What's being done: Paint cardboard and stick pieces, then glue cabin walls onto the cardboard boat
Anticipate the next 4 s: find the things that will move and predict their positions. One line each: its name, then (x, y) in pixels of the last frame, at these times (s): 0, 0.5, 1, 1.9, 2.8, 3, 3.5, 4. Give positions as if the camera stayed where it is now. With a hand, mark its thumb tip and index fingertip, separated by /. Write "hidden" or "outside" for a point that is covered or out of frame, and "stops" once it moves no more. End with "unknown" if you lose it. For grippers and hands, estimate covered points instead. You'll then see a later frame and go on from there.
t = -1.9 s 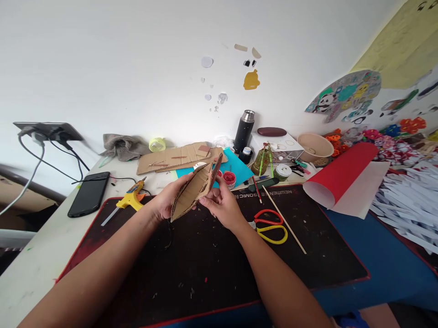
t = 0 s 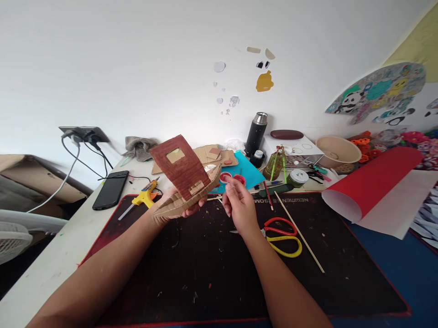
cardboard boat with red-brown cabin wall: (187, 183) (207, 181) (209, 188) (206, 189) (208, 198) (207, 198) (208, 201) (207, 195)
left hand: (196, 181)/(212, 186) (194, 168)/(197, 164) (209, 184)/(219, 185) (200, 191)/(206, 173) (204, 191)/(207, 187) (204, 189)/(207, 187) (205, 196)/(208, 193) (203, 190)/(206, 190)
right hand: (226, 181)/(221, 177) (234, 180)/(223, 178) (226, 182)/(225, 187) (222, 185)/(227, 202) (216, 191)/(231, 204) (215, 192)/(229, 204) (218, 184)/(229, 202) (221, 183)/(227, 203)

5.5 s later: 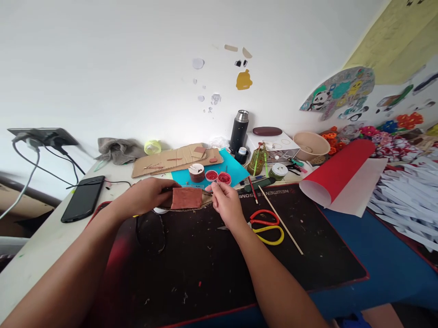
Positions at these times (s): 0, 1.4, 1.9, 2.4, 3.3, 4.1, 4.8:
cardboard boat with red-brown cabin wall: (186, 200) (183, 210) (179, 202) stops
yellow hot glue gun: (124, 199) (124, 199) (127, 202) (124, 201) (92, 176) (136, 194) (171, 218)
left hand: (174, 192)/(183, 192) (180, 209)/(190, 209) (134, 202)/(119, 207) (130, 204)/(122, 203) (108, 201)/(83, 195) (125, 226)/(141, 218) (127, 266)/(152, 257)
right hand: (210, 179)/(206, 191) (194, 197)/(197, 205) (196, 193)/(199, 201) (206, 185)/(207, 196) (149, 242)/(150, 225) (100, 240)/(118, 224) (133, 235)/(136, 215)

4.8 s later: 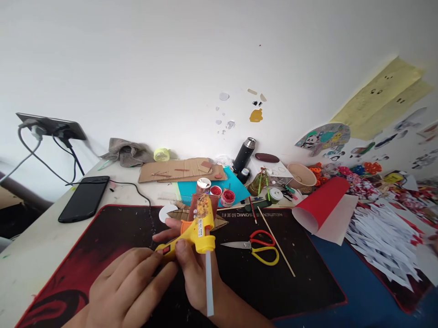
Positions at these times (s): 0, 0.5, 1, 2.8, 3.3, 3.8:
cardboard boat with red-brown cabin wall: (191, 214) (191, 214) (209, 214) hidden hidden (151, 247)
yellow hot glue gun: (199, 230) (220, 260) (232, 260) (180, 215) stops
left hand: (152, 273)/(178, 265) (186, 215)/(184, 198) (202, 208)/(197, 211) unknown
right hand: (178, 242)/(166, 223) (195, 271)/(183, 240) (214, 275)/(199, 240) (164, 220)/(157, 240) (166, 220)/(159, 241) (168, 220)/(162, 241)

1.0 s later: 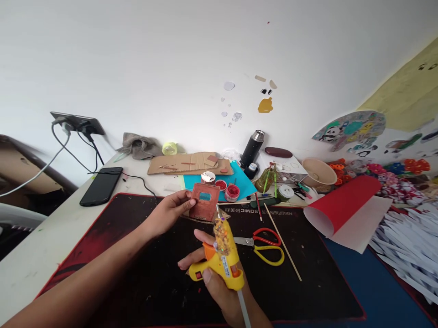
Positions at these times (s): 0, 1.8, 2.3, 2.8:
cardboard boat with red-brown cabin wall: (203, 206) hidden hidden (147, 234)
yellow hot glue gun: (224, 255) (176, 206) (178, 208) (179, 209)
right hand: (203, 268)/(195, 232) (158, 209)/(153, 228) (160, 210)/(155, 229) (162, 209)/(159, 229)

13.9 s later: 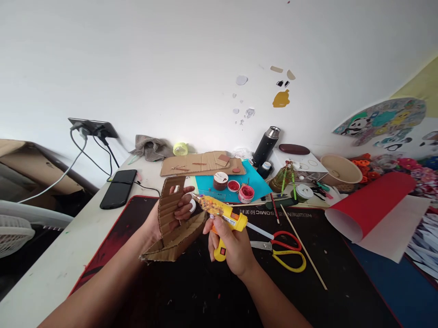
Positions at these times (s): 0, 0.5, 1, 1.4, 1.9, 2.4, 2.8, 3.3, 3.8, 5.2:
cardboard boat with red-brown cabin wall: (174, 225) (177, 197) (185, 234) (203, 256) (195, 217) (191, 203) (195, 206) stops
yellow hot glue gun: (223, 215) (224, 220) (239, 205) (239, 202) (245, 200) (225, 217) (220, 218) (221, 218) (223, 218) (229, 218)
left hand: (184, 188)/(188, 190) (165, 177)/(163, 184) (176, 210)/(175, 214) (203, 232)/(196, 240) (185, 188)/(181, 197) (188, 189)/(181, 194) (190, 195)/(185, 201) (192, 196)/(187, 201) (191, 196)/(186, 201) (187, 196)/(183, 201)
right hand: (215, 213)/(205, 234) (213, 222)/(201, 233) (242, 204)/(213, 205) (241, 201)/(217, 205) (249, 197)/(224, 202) (213, 219)/(200, 231) (205, 217)/(200, 235) (207, 215)/(207, 238) (209, 215)/(210, 238) (216, 215)/(219, 239)

